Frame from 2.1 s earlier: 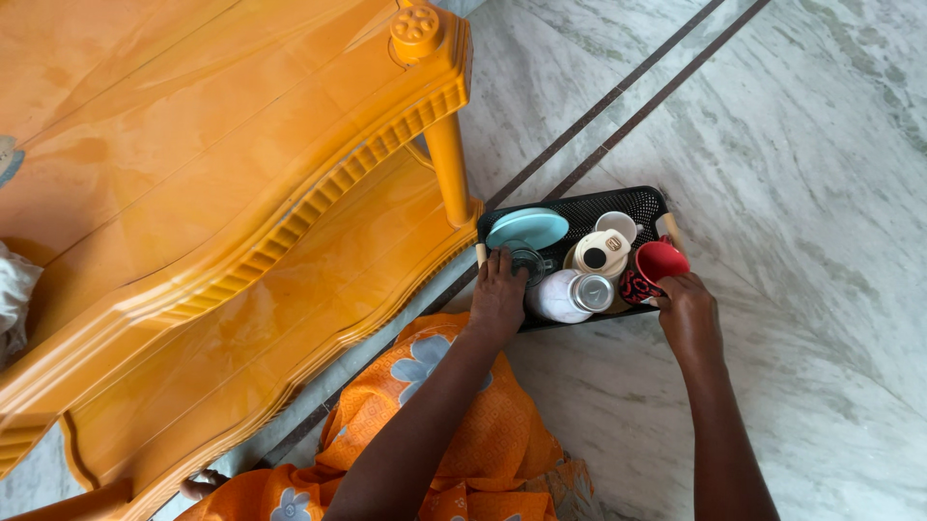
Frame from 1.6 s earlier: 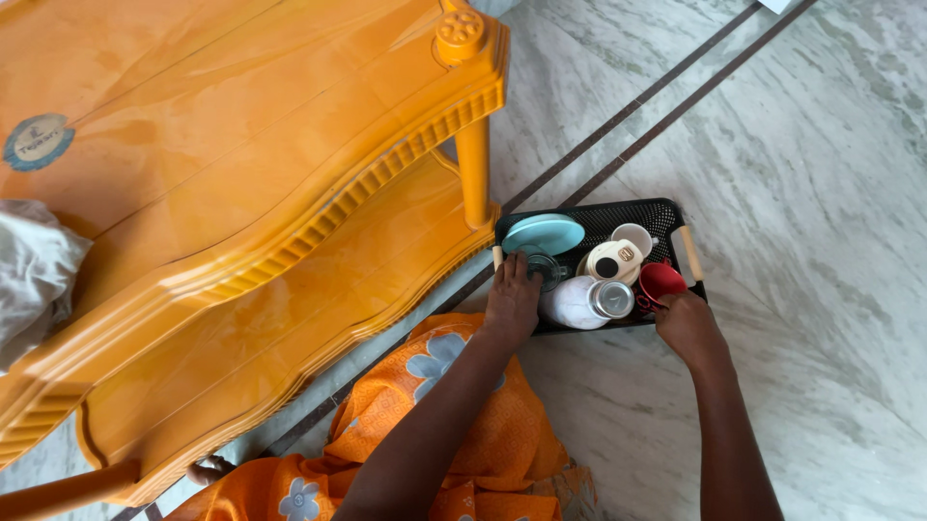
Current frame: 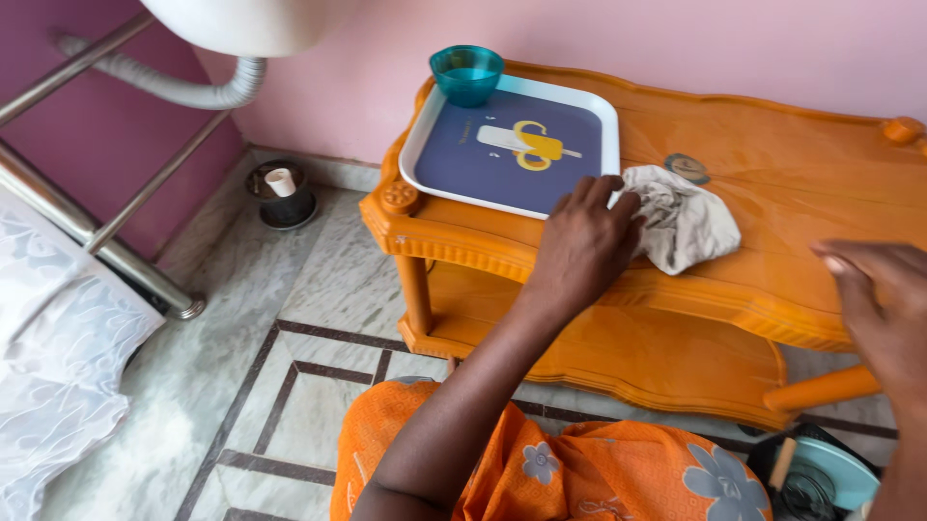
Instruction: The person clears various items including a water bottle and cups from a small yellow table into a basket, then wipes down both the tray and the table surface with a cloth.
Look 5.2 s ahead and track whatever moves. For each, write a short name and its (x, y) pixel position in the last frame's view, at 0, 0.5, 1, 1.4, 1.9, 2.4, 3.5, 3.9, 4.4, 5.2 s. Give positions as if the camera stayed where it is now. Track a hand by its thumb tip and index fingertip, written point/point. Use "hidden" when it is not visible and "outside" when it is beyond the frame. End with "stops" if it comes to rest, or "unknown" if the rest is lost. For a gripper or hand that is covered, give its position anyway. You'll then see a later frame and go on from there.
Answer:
teal plastic bowl: (466, 75) (456, 75) (500, 74) (795, 158) outside (852, 469) stops
purple and white banana-print tray: (510, 145) (510, 145) (510, 145) (510, 145) (510, 145) (510, 145) (518, 114) (636, 192) (681, 301) (569, 408)
left hand: (639, 224)/(631, 211) (565, 206)/(553, 201) (568, 201)/(553, 200) (586, 235)/(583, 215) (551, 225)/(563, 214) (579, 219)/(598, 203) (573, 234)/(586, 216) (650, 368)/(659, 351) (624, 419)/(622, 389) (484, 382)/(484, 364)
right hand: (807, 232)/(801, 218) (487, 116)/(470, 72) (515, 109)/(511, 92) (797, 210)/(806, 205) outside (850, 499)/(851, 481) (725, 392)/(723, 383) (779, 387)/(743, 308) (744, 404)/(754, 380) (762, 358)/(770, 337)

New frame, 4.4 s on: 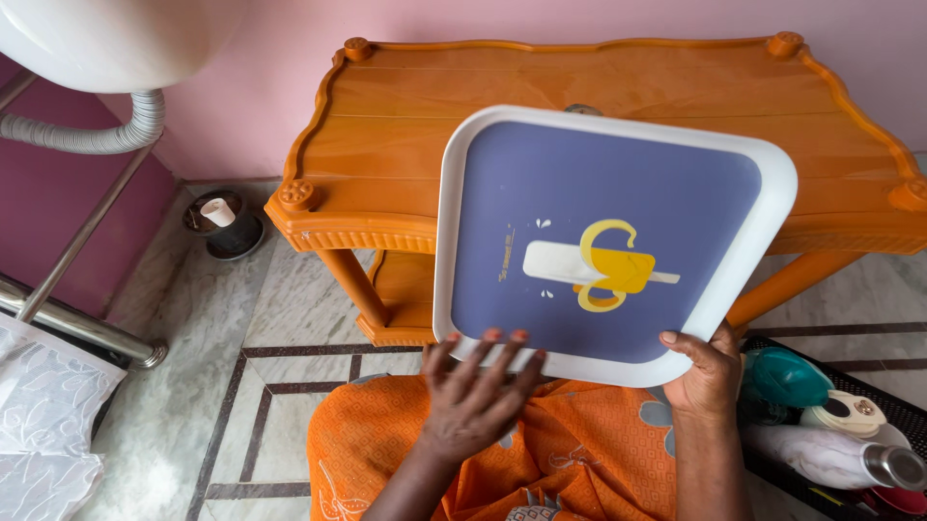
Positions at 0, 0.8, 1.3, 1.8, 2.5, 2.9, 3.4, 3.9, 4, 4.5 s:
purple and white banana-print tray: (601, 249) (533, 374) (516, 334) (576, 339) (562, 215) (559, 230) (559, 228) (572, 224) (575, 228) (571, 209)
off-white wiping cloth: (571, 165) (571, 165) (540, 168) (770, 321) (499, 280) (555, 199) (568, 189) (478, 129) (457, 152) (511, 283)
left hand: (540, 373)/(530, 345) (438, 366)/(439, 348) (444, 339)/(456, 345) (472, 350)/(489, 345) (473, 285)/(498, 268) (443, 279)/(480, 258) (436, 253)/(461, 224) (437, 237)/(464, 207) (438, 239)/(463, 208) (437, 245)/(473, 228)
right hand: (669, 336)/(674, 312) (665, 288)/(669, 267) (544, 195)/(533, 171) (769, 348)/(776, 327) (513, 319)/(495, 284) (544, 252)/(549, 201) (577, 237)/(566, 188) (483, 184)/(468, 129) (460, 210)/(436, 163) (512, 324)/(470, 308)

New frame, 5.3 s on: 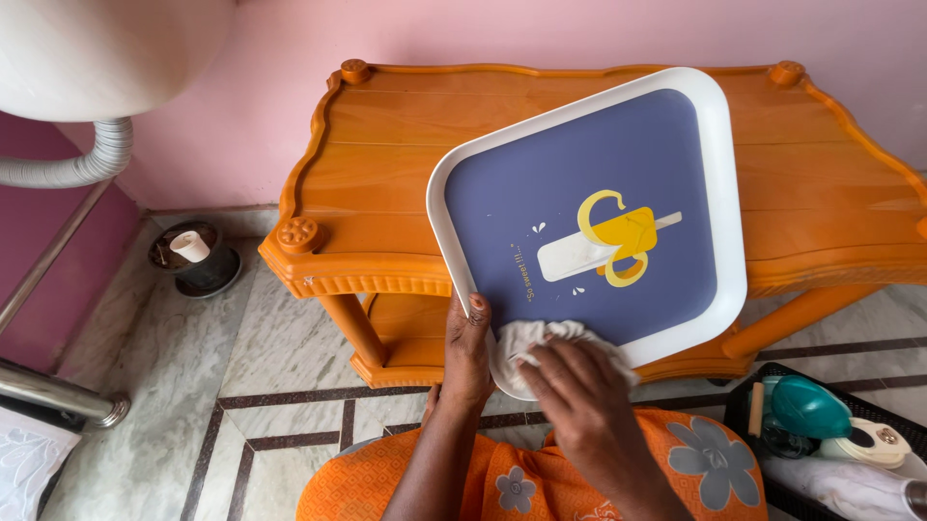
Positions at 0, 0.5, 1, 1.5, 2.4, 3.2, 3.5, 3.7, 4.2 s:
purple and white banana-print tray: (591, 232) (583, 235) (587, 240) (586, 248) (581, 248) (582, 245) (578, 249) (584, 252) (587, 247)
off-white wiping cloth: (547, 346) (667, 299) (530, 253) (542, 147) (688, 214) (634, 246) (541, 258) (568, 274) (509, 170)
left hand: (475, 294)/(489, 266) (469, 293)/(489, 267) (463, 296)/(475, 254) (470, 300)/(477, 249) (469, 302)/(475, 259) (470, 310)/(485, 270) (463, 309)/(478, 266) (466, 310)/(482, 267) (465, 307)/(477, 258)
right hand: (562, 380)/(543, 358) (661, 329)/(648, 308) (486, 292)/(464, 255) (555, 197)/(540, 149) (661, 272)/(683, 220) (622, 294)/(618, 249) (565, 311)/(553, 271) (596, 308)/(588, 273) (533, 219)/(518, 174)

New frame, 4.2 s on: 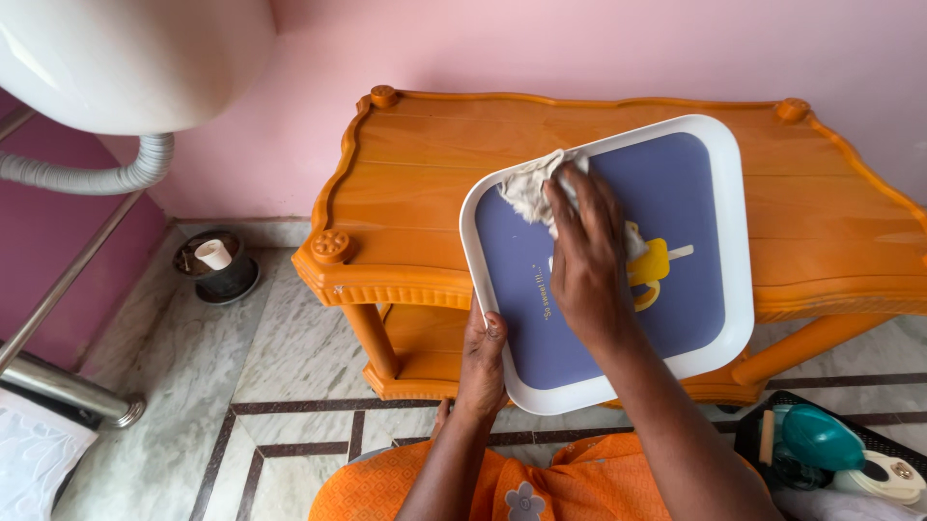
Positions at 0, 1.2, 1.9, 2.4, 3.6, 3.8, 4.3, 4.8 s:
off-white wiping cloth: (536, 188) (593, 213) (494, 216) (686, 142) (586, 358) (551, 381) (682, 354) (595, 351)
left hand: (490, 317)/(499, 272) (486, 313)/(501, 276) (477, 316)/(489, 276) (480, 318)/(500, 285) (489, 319)/(511, 292) stops
right hand: (557, 235)/(545, 192) (617, 267)/(599, 219) (511, 261)/(496, 218) (676, 199)/(684, 147) (583, 391)/(592, 359) (551, 418)/(546, 391) (690, 372)/(676, 359) (616, 381)/(611, 352)

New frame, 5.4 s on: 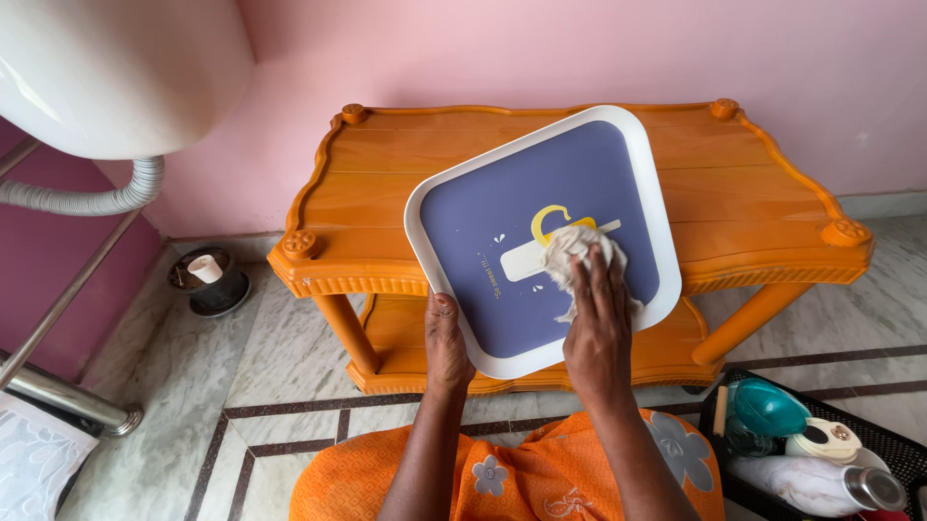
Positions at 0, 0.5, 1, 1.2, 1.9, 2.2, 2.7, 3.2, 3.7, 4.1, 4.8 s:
purple and white banana-print tray: (543, 242) (541, 244) (550, 261) (549, 259) (554, 256) (543, 246) (545, 252) (560, 270) (555, 273) (556, 279) (502, 242)
off-white wiping cloth: (579, 253) (517, 285) (592, 168) (552, 168) (495, 303) (506, 359) (644, 320) (434, 207) (520, 185) (640, 195) (621, 282)
left hand: (443, 297)/(461, 269) (439, 297)/(460, 268) (448, 298)/(464, 267) (447, 297)/(464, 266) (433, 298)/(460, 264) (439, 291)/(457, 268) (444, 295)/(457, 268) (464, 292)/(463, 263) (458, 292)/(466, 267) (459, 304)/(468, 274) (405, 326)/(416, 292)
right hand: (583, 305)/(572, 261) (552, 318)/(521, 284) (594, 216)/(589, 164) (547, 212)/(544, 162) (492, 338)/(464, 319) (509, 390)/(493, 372) (655, 328)/(635, 317) (449, 241)/(419, 214) (541, 169)/(531, 163) (645, 175)/(655, 158) (629, 247)/(633, 247)

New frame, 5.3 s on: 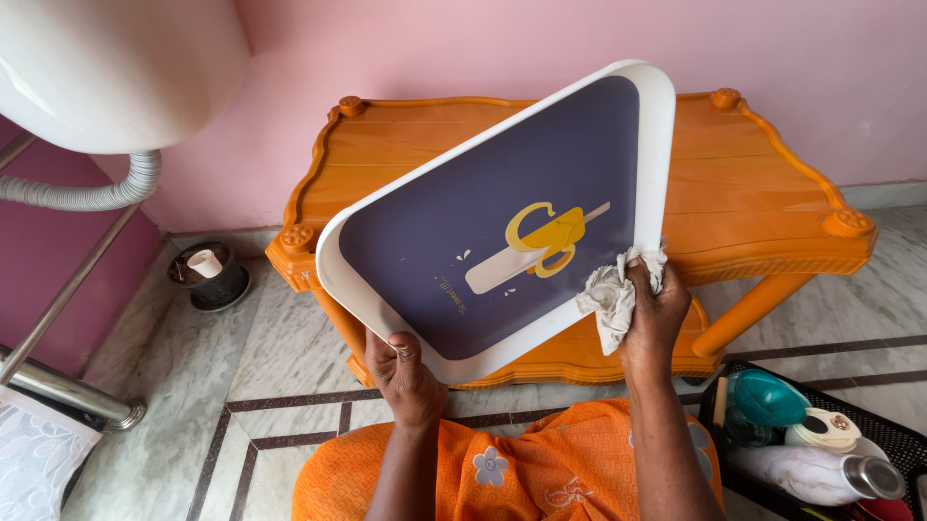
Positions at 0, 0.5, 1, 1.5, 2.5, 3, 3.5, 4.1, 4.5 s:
purple and white banana-print tray: (500, 232) (500, 224) (511, 213) (537, 256) (491, 252) (443, 235) (434, 231) (423, 228) (382, 235)
off-white wiping cloth: (614, 295) (542, 344) (549, 354) (633, 329) (546, 347) (478, 392) (481, 401) (485, 403) (514, 364)
left hand: (399, 337)/(403, 298) (423, 361)/(421, 330) (425, 384)/(413, 327) (422, 342)/(427, 308) (384, 356)/(415, 332) (365, 355)/(383, 321) (369, 343)/(386, 313) (354, 346)/(372, 310) (320, 347)/(334, 324)
right hand: (634, 263)/(628, 261) (556, 310)/(546, 312) (565, 317)/(560, 314) (647, 292)/(648, 281) (564, 312)/(556, 316) (468, 355)/(467, 358) (474, 364)/(470, 358) (479, 366)/(474, 354) (516, 340)/(513, 327)

